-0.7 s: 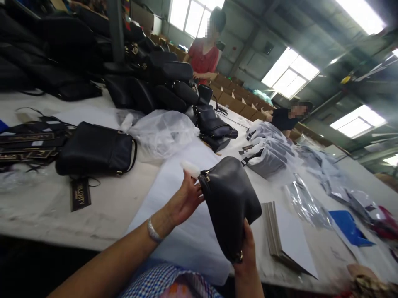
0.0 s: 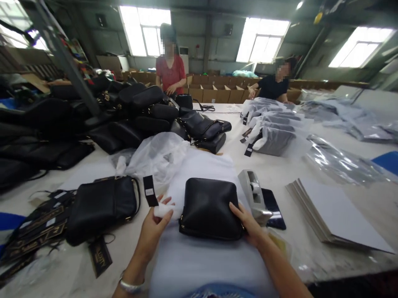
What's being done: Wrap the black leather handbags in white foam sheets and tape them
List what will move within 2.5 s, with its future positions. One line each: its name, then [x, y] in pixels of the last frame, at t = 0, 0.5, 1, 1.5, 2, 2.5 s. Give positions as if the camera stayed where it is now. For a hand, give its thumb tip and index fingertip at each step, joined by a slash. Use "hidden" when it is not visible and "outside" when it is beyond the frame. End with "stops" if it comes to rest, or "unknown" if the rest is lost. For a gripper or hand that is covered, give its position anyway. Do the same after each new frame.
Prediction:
left hand: [173, 209]/[164, 196] [170, 214]/[166, 211] [190, 223]/[187, 208] [215, 220]/[218, 200] [209, 218]/[217, 199] [212, 217]/[215, 200]
right hand: [231, 203]/[228, 195] [229, 199]/[229, 189] [279, 223]/[275, 214] [279, 247]/[277, 236] [216, 160]/[214, 160] [206, 160]/[208, 159]

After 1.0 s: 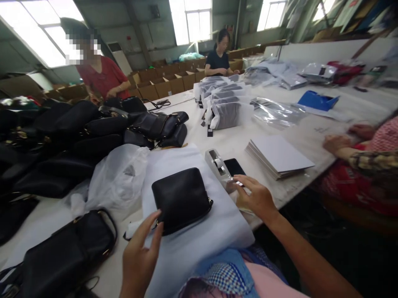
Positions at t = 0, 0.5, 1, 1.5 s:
left hand: [159, 226]/[155, 214] [188, 209]/[185, 191] [185, 210]/[184, 190] [189, 207]/[185, 192]
right hand: [236, 185]/[232, 179] [242, 204]/[240, 195] [176, 155]/[175, 156] [173, 157]/[174, 155]

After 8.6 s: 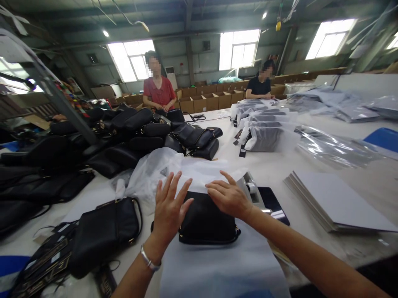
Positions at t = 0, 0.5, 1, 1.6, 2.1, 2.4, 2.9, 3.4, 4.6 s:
white foam sheet: [208, 211] [213, 216] [209, 216] [210, 219] [206, 218] [207, 218] [208, 226] [208, 225] [209, 228]
left hand: [188, 196]/[191, 181] [193, 222]/[201, 206] [182, 228]/[190, 222] [171, 228]/[182, 216] [162, 229]/[173, 221] [187, 246]/[193, 223] [210, 251]/[214, 232] [212, 251]/[215, 234] [217, 254]/[213, 233]
right hand: [211, 193]/[206, 194] [214, 226]/[209, 225] [227, 220]/[215, 216] [231, 226]/[216, 222] [233, 225]/[217, 222] [235, 225]/[218, 224] [244, 279]/[234, 268] [239, 289]/[237, 289] [231, 262]/[230, 265]

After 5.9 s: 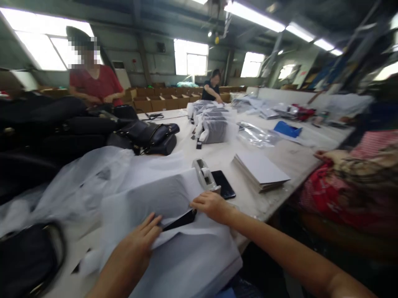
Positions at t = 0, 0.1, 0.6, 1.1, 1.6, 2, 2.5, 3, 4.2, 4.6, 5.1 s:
white foam sheet: [159, 215] [152, 213] [177, 182] [155, 218] [151, 219] [151, 214] [152, 210] [152, 208] [149, 208] [152, 205] [146, 201]
right hand: [192, 211]/[187, 209] [194, 211]/[188, 213] [201, 205]/[194, 223] [195, 214]/[188, 212] [178, 242]/[173, 225] [175, 210]/[175, 211] [171, 202]/[169, 203] [172, 200]/[172, 201] [212, 182]/[212, 182] [207, 180]/[206, 184] [212, 182]/[211, 184]

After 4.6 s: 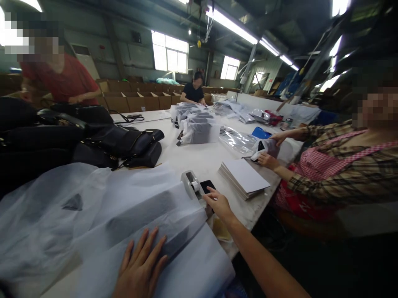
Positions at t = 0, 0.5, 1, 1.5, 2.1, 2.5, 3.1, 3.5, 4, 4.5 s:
white foam sheet: [146, 232] [139, 227] [142, 232] [140, 237] [140, 239] [144, 239] [144, 237] [145, 236] [145, 235] [142, 240]
strip of clear tape: hidden hidden [209, 201] [209, 211] [215, 214] [164, 221] [160, 219] [162, 223] stops
right hand: [203, 194]/[202, 198] [210, 199]/[208, 200] [214, 204]/[212, 204] [214, 213]/[212, 215] [220, 215]/[217, 215] [168, 224]/[172, 224] [165, 210]/[169, 206] [168, 224]/[172, 221] [164, 217]/[170, 204] [205, 196]/[206, 196]

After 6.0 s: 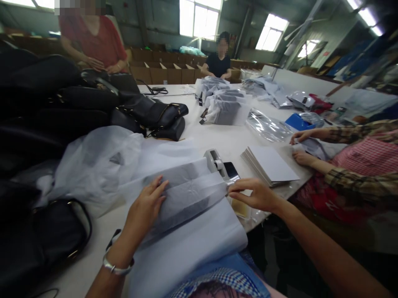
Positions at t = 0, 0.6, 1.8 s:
white foam sheet: [174, 198] [170, 201] [179, 187]
strip of clear tape: [227, 191] [159, 193] hidden
left hand: [164, 195]/[167, 181] [156, 191]/[153, 174] [158, 195]/[156, 176]
right hand: [231, 195]/[229, 195] [162, 197]/[164, 193] [190, 203]/[180, 186]

